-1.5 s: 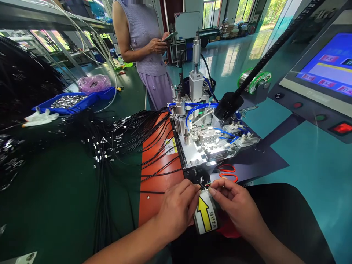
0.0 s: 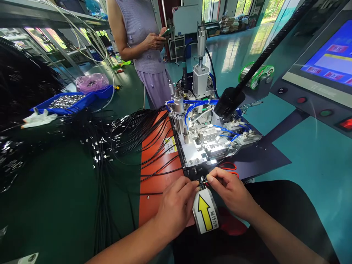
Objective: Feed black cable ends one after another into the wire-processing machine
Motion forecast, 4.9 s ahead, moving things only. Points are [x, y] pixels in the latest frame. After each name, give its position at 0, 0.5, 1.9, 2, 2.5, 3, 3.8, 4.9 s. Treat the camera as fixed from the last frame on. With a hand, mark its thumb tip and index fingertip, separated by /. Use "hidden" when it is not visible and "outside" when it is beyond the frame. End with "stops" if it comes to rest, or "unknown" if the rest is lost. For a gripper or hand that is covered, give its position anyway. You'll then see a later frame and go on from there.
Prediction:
black cable with stripped end: [154, 194] [154, 192] [154, 193] [154, 193] [154, 192] [154, 192] [154, 192] [161, 180]
left hand: [196, 190]/[200, 186] [189, 187]/[199, 182] [192, 186]/[198, 181] [191, 186]/[198, 182] [193, 187]/[198, 183] [193, 185]/[199, 183] [193, 186]/[199, 183] [134, 197]/[147, 196]
right hand: [209, 176]/[210, 186] [206, 173]/[207, 182] [206, 174]/[207, 182] [207, 173]/[207, 180] [207, 178]/[207, 184] [208, 176]/[206, 179] [207, 175]/[205, 180] outside

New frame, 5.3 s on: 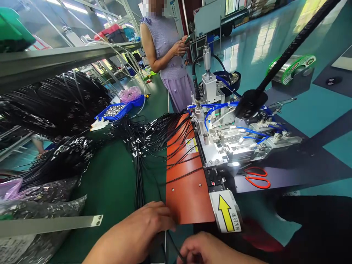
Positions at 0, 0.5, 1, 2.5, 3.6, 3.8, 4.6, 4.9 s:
black cable with stripped end: [175, 246] [178, 186] [179, 189] stops
left hand: [163, 235]/[180, 241] [224, 195]/[228, 197] [220, 191]/[222, 195] [221, 193]/[220, 200] stops
right hand: outside [231, 192]/[228, 188] [240, 195]/[237, 179] [241, 192]/[235, 185] [234, 188]/[233, 192] [235, 189]/[232, 192] [231, 191]/[227, 193] [238, 185]/[237, 184]

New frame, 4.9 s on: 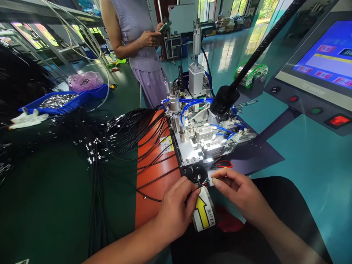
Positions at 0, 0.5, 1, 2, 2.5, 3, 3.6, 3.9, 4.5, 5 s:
left hand: [197, 191]/[196, 199] [198, 192]/[196, 201] [198, 192]/[198, 199] [197, 191]/[198, 198] [196, 190]/[197, 198] [199, 194]/[203, 201] [198, 193]/[199, 198] stops
right hand: [213, 182]/[212, 180] [207, 186]/[204, 183] [209, 187]/[205, 185] [209, 183]/[206, 186] [208, 185]/[206, 186] [208, 192]/[207, 195] [218, 191]/[211, 181] [216, 193]/[208, 185] [215, 194]/[208, 185] [212, 192]/[204, 182]

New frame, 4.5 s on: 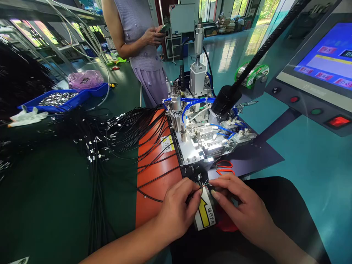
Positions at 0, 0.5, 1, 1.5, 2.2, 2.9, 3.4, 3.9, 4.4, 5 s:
left hand: [200, 192]/[200, 198] [200, 192]/[200, 199] [200, 193]/[201, 199] [199, 190]/[200, 197] [199, 190]/[200, 198] [199, 192]/[199, 199] [195, 188]/[201, 182] [193, 185]/[200, 180] [191, 184]/[199, 179] [190, 183]/[198, 180]
right hand: [216, 193]/[209, 184] [213, 192]/[205, 182] [210, 184]/[207, 184] [209, 182]/[209, 175] [208, 186]/[209, 183] [207, 179]/[208, 189] [206, 174]/[210, 186] [205, 171]/[210, 184] stops

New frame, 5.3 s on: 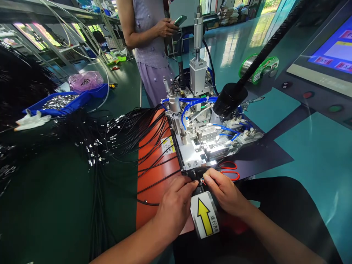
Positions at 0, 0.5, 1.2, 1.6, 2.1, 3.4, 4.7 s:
left hand: [192, 188]/[200, 186] [193, 188]/[199, 186] [192, 189]/[199, 185] [192, 189]/[199, 185] [193, 190]/[199, 186] [194, 194]/[205, 183] [186, 187]/[191, 189]

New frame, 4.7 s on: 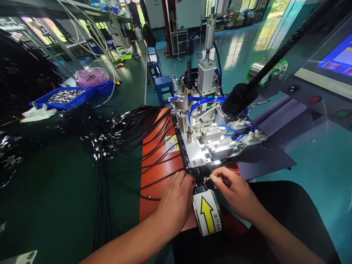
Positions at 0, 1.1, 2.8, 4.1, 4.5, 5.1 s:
black cable with stripped end: [153, 199] [152, 199] [166, 188] stops
black cable with stripped end: hidden hidden hidden [114, 230] [161, 189] [152, 192]
left hand: [190, 185]/[195, 187] [187, 186]/[196, 187] [173, 199]/[180, 198] [118, 196]/[115, 194] [171, 217]/[178, 218] [205, 192]/[205, 199]
right hand: [212, 176]/[211, 182] [210, 176]/[207, 180] [216, 241]/[218, 249] [202, 262]/[178, 243] [199, 248]/[182, 235] [231, 183]/[225, 178]

